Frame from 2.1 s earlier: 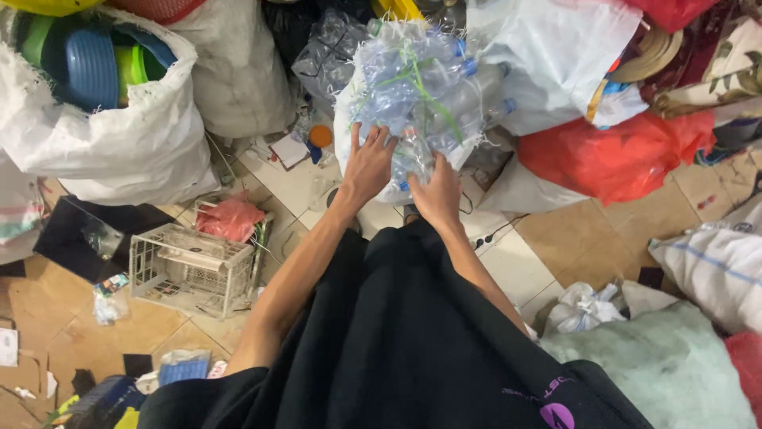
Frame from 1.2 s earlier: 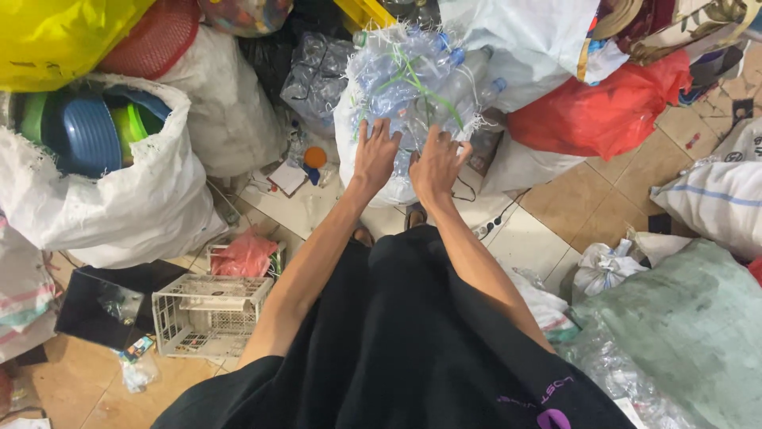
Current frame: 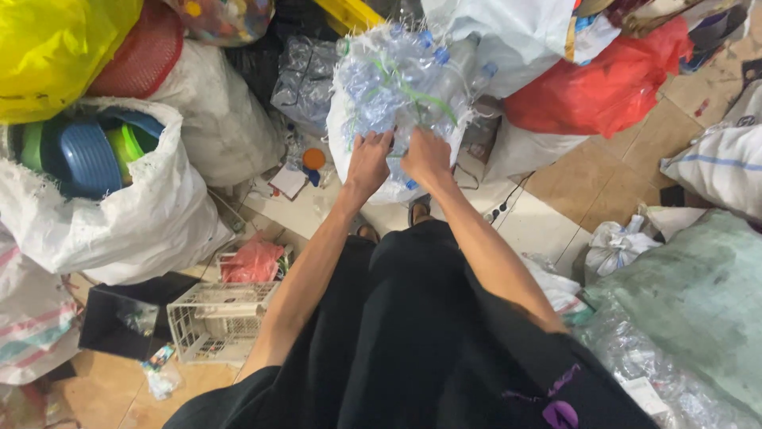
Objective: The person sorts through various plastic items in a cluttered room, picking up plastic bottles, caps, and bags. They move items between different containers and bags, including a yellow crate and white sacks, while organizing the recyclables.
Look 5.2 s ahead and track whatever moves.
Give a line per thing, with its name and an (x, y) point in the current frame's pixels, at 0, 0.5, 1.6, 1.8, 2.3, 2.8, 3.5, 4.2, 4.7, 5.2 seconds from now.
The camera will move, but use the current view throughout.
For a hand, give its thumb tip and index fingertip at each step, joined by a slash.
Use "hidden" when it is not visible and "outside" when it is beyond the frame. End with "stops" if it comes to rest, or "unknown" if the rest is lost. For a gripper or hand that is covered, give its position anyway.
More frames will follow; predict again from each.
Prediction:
white woven sack of clear plastic bottles: (399, 105) (395, 106) (392, 104) (389, 104) (373, 103) (363, 113) (391, 103) (384, 104) (380, 101) (369, 107)
left hand: (381, 155)/(390, 140) (386, 149)/(388, 142) (389, 150)/(387, 143) (387, 151)/(387, 143) (374, 185)/(374, 168) (380, 175)/(379, 160) (397, 181)/(392, 160) (394, 185)/(388, 161) (396, 193)/(392, 163) (392, 199)/(384, 164)
right hand: (408, 151)/(417, 133) (411, 140)/(409, 136) (409, 133)/(412, 122) (417, 111)/(412, 99) (408, 97)/(410, 91) (386, 104)/(396, 85) (419, 170)/(434, 140) (421, 189)/(407, 159) (417, 179)/(408, 167) (411, 179)/(400, 167)

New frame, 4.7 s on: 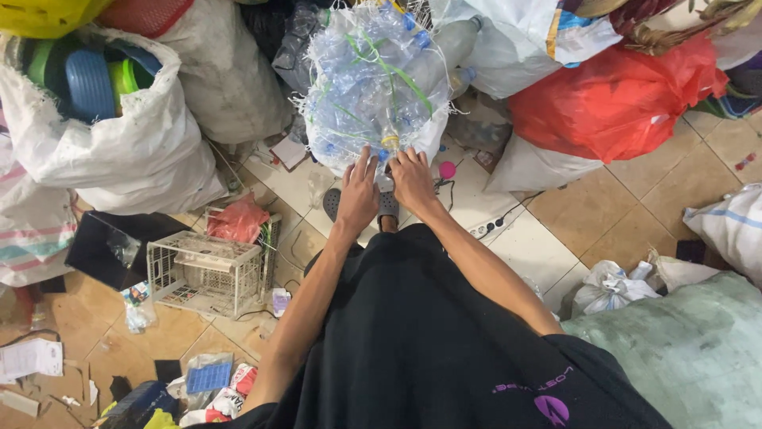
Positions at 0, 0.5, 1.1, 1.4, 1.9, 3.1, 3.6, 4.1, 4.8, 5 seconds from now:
white woven sack of clear plastic bottles: (375, 93) (365, 97) (333, 103) (333, 103) (341, 117) (348, 130) stops
clear plastic bottle with blue cap: hidden hidden hidden (259, 132) (259, 132) (259, 132) (259, 132) (280, 139) (137, 177) (104, 221)
crumpled clear plastic bottle: hidden hidden hidden hidden hidden hidden (335, 179) (335, 185) (240, 197) (268, 209)
left hand: (374, 188)/(376, 157) (371, 193)/(371, 157) (335, 211)/(336, 182) (270, 219)/(275, 204) (228, 234)/(230, 223) (265, 197)/(270, 195) (291, 173)/(288, 171) (304, 169)/(298, 166) (199, 193)/(210, 190) (180, 199)/(194, 202)
right hand: (398, 179)/(392, 166) (393, 178)/(384, 164) (382, 191)/(390, 164) (372, 207)/(402, 184) (364, 174)/(398, 167) (318, 224)/(323, 223) (328, 194)/(332, 198) (319, 189)/(327, 196) (229, 210)/(242, 207) (244, 233)/(259, 227)

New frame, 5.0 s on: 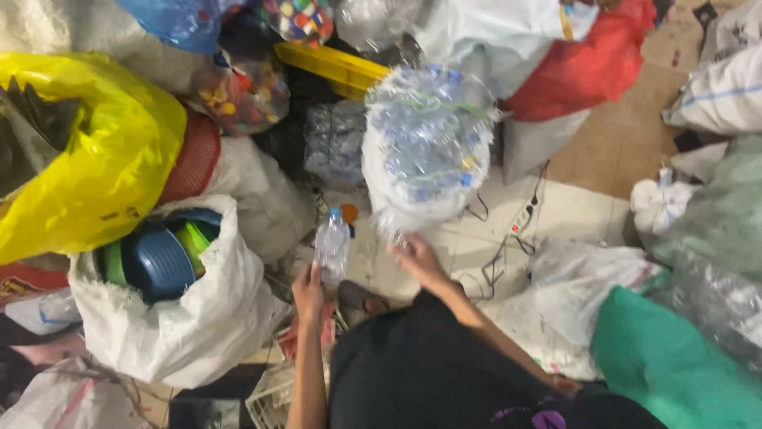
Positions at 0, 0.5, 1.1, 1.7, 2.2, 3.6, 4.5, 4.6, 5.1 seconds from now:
white woven sack of clear plastic bottles: (426, 149) (426, 149) (426, 149) (426, 149) (426, 149) (410, 116) (407, 120) (413, 118) (413, 116)
clear plastic bottle with blue cap: (332, 247) (434, 158) (468, 59) (457, 56) hidden hidden hidden hidden hidden
crumpled clear plastic bottle: (391, 230) (474, 187) (483, 146) (474, 144) (464, 139) (427, 112) hidden hidden hidden
left hand: (315, 265)/(322, 267) (393, 187)/(390, 190) (427, 127)/(425, 122) (425, 137)/(421, 131) (429, 135)/(423, 125) (425, 153)/(412, 134) (409, 167)/(397, 154) stops
right hand: (392, 251)/(393, 247) (470, 195)/(466, 199) (485, 144)/(479, 146) (477, 143)/(475, 145) (472, 142)/(473, 131) (426, 109)/(425, 94) (410, 113)/(411, 99) (414, 115)/(416, 103) (403, 117)/(408, 100)

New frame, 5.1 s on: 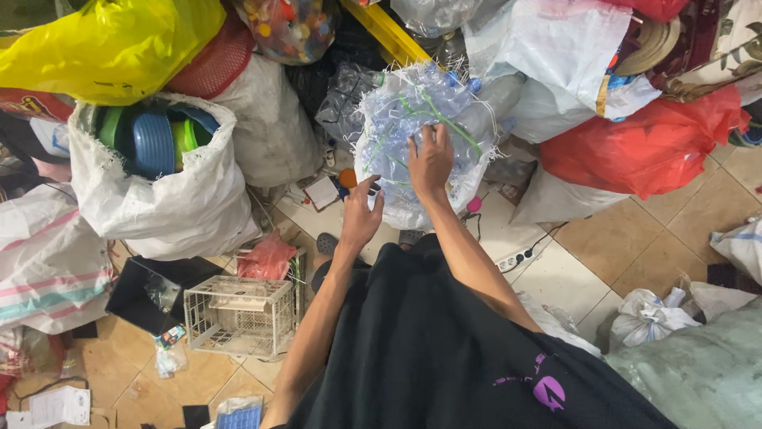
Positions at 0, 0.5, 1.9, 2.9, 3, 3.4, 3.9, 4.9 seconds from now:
white woven sack of clear plastic bottles: (425, 141) (425, 144) (425, 144) (425, 144) (425, 144) (425, 144) (425, 144) (482, 250)
beige plastic crate with perforated tray: (239, 316) (239, 316) (239, 316) (190, 345) (187, 342) (231, 302) (317, 240) (334, 239)
left hand: (383, 194)/(378, 176) (370, 196)/(366, 179) (229, 408)/(242, 396) (249, 401)/(244, 401) (245, 404)/(240, 404) (258, 363)/(254, 360) (304, 266)/(295, 250) (301, 246)/(299, 234)
right hand: (409, 141)/(421, 128) (413, 185)/(426, 152) (307, 343)/(303, 329) (266, 340)/(255, 327) (268, 342)/(257, 329) (326, 324)/(328, 317) (361, 295)/(358, 291) (494, 289)/(484, 281)

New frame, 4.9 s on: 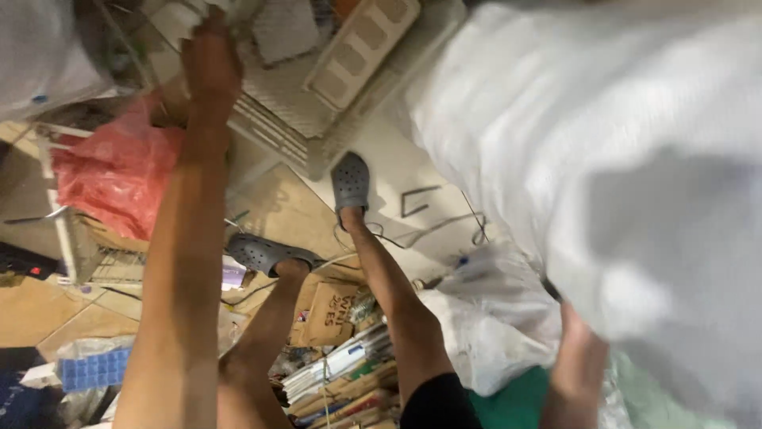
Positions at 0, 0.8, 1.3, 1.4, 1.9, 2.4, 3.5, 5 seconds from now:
white woven sack of clear plastic bottles: (607, 167) (585, 97) (591, 73) (627, 73) (756, 96) (724, 111) (737, 75) (582, 10)
beige plastic crate with perforated tray: (327, 72) (289, 37) stops
left hand: (223, 45)/(218, 9) (285, 213)/(265, 203) (250, 215)/(225, 210) (250, 222)/(224, 220) (272, 233)/(256, 219) (270, 241)/(256, 228) (477, 288)/(425, 177) (293, 219)/(252, 208)
right hand: (646, 281)/(609, 242) (721, 245)/(667, 178) (749, 271)/(736, 209) outside outside outside outside (519, 272)/(557, 247)

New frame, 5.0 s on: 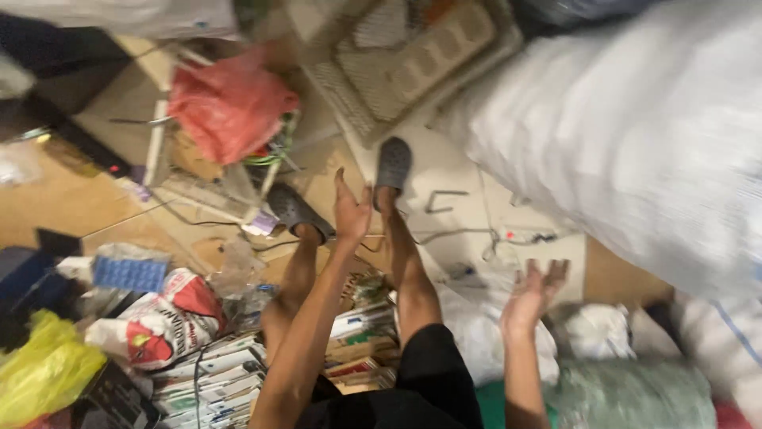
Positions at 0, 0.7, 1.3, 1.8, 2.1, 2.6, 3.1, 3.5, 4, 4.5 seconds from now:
beige plastic crate with perforated tray: (407, 57) (430, 52) (402, 70) (398, 67) (376, 66) (398, 75) (369, 70) (369, 70) (369, 70) hidden
white crate holding red bag and scraps: (224, 137) (224, 137) (239, 121) (211, 167) (211, 177) (226, 180) (224, 205) (234, 226) (268, 166) (354, 77)
left hand: (370, 184)/(339, 167) (220, 171)/(202, 179) (233, 187)/(229, 188) (221, 249)/(221, 248) (234, 262)/(225, 255) (238, 277)/(228, 273) (254, 293)/(246, 291) (275, 305)/(264, 318) (268, 251)/(268, 252) (299, 141)/(298, 139)
right hand: (537, 269)/(567, 262) (430, 93)/(431, 94) (401, 124)/(412, 108) (393, 126)/(399, 116) (373, 115)/(378, 110) (372, 121)/(371, 122) (341, 129)/(359, 122) (270, 175)/(269, 154) (345, 144)/(351, 114) (466, 74)/(468, 64)

